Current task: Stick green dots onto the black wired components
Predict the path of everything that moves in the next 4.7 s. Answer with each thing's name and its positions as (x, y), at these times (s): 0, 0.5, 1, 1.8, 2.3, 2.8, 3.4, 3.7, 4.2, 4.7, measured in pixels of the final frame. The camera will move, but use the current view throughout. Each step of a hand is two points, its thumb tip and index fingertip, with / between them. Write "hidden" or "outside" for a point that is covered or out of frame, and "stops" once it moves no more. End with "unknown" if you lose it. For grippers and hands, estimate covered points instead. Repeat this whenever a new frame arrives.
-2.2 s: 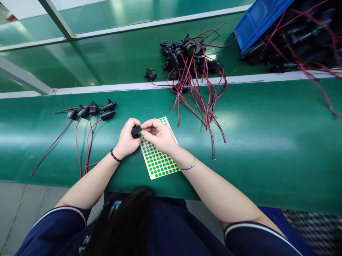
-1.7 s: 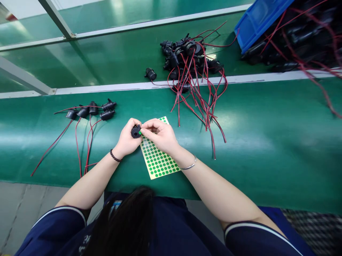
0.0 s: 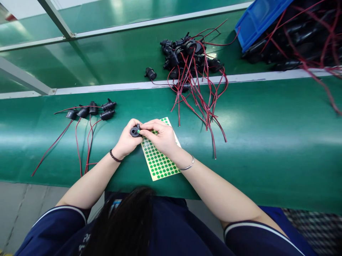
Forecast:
black component with red wire: (135, 132) (135, 131) (135, 131) (136, 132) (135, 132) (135, 131) (134, 129) (140, 126) (140, 130) (139, 131)
green dot sticker: (138, 132) (139, 131) (139, 132) (139, 132) (139, 132) (139, 131) (138, 129) (144, 123) (142, 125) (141, 127)
left hand: (142, 139)/(140, 129) (143, 137)/(139, 129) (140, 134)/(138, 129) (138, 133)/(137, 130) (138, 133)/(137, 129) (139, 133)/(136, 128) (140, 138)/(137, 127) (146, 133)/(141, 124) (140, 126)/(143, 123) (140, 125)/(142, 125)
right hand: (140, 130)/(139, 130) (140, 130)/(138, 129) (140, 131)/(137, 130) (139, 131)/(139, 130) (140, 132)/(138, 130) (140, 132)/(138, 130) (140, 130)/(139, 128) (145, 124)/(143, 120) (145, 125)/(143, 126) (144, 126)/(142, 127)

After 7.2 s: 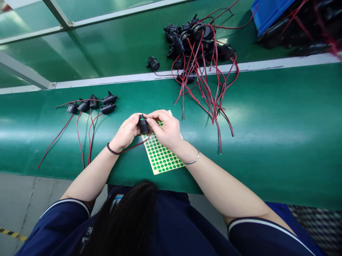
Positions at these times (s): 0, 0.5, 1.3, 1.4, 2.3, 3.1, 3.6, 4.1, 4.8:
black component with red wire: (143, 124) (144, 126) (144, 124) (144, 124) (143, 124) (143, 121) (117, 109) stops
left hand: (141, 114)/(147, 117) (143, 117)/(147, 117) (143, 120)/(147, 115) (144, 120)/(148, 115) (144, 122)/(146, 116) (146, 125)/(148, 113) (121, 114)/(120, 104) (151, 131)/(150, 118) (151, 129)/(152, 114)
right hand: (149, 119)/(146, 119) (149, 120)/(145, 121) (150, 121)/(147, 123) (150, 121)/(147, 123) (149, 123)/(144, 125) (151, 119)/(149, 121) (155, 115)/(151, 115) (155, 120)/(153, 117) (154, 120)/(150, 111)

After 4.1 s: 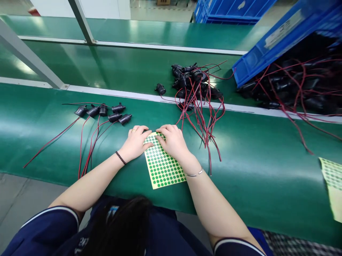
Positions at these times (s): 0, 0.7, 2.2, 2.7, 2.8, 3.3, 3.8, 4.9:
black component with red wire: (161, 89) (161, 89) (161, 89) (161, 89) (161, 89) (147, 88) (128, 86) (140, 133)
sheet of green dot stickers: (164, 159) (162, 159) (159, 163) (165, 163) (163, 163) (163, 140) stops
left hand: (152, 144)/(152, 133) (152, 143)/(155, 130) (150, 130)/(150, 132) (153, 128)/(151, 131) (152, 128)/(150, 130) (168, 86)/(156, 83) (129, 80)/(132, 83) (152, 136)/(147, 127)
right hand: (157, 135)/(155, 132) (156, 135)/(154, 126) (155, 131)/(154, 130) (155, 130)/(154, 130) (156, 130)/(155, 131) (170, 121)/(169, 122) (182, 119)/(181, 118) (156, 135)/(156, 135)

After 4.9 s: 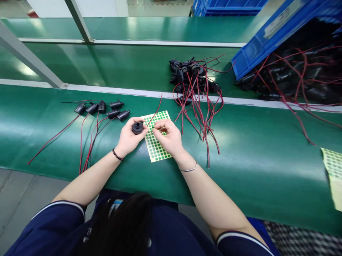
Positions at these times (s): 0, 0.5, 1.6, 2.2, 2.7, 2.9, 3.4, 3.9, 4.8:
black component with red wire: (138, 128) (139, 129) (140, 131) (142, 134) stops
green dot sticker: (153, 128) (152, 129) (150, 132) (148, 136) stops
left hand: (150, 130)/(144, 122) (149, 131)/(145, 124) (148, 135)/(146, 128) (146, 137)/(148, 129) stops
right hand: (153, 130)/(154, 130) (152, 131)/(152, 129) (150, 132)/(153, 137) (149, 137)/(151, 138) stops

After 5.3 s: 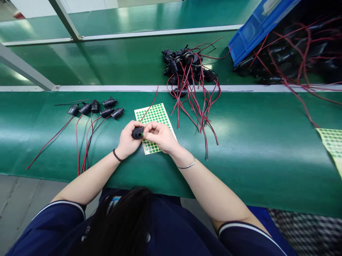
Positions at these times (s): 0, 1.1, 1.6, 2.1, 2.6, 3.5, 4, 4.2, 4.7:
black component with red wire: (137, 133) (135, 130) (135, 130) (135, 130) (135, 130) (136, 130) (135, 130) (136, 130) (119, 115)
left hand: (142, 134)/(143, 129) (148, 133)/(141, 126) (147, 133)/(141, 126) (145, 133)/(140, 126) (148, 132)/(140, 126) (148, 134)/(140, 127) (149, 133)/(140, 127) (149, 133)/(140, 127) (128, 119)/(117, 111)
right hand: (143, 136)/(146, 134) (142, 129)/(141, 129) (141, 130)/(140, 130) (141, 130)/(140, 130) (142, 129)/(141, 129) (141, 130)/(141, 129) (142, 129)/(141, 129) (141, 130)/(141, 129) (157, 116)/(159, 117)

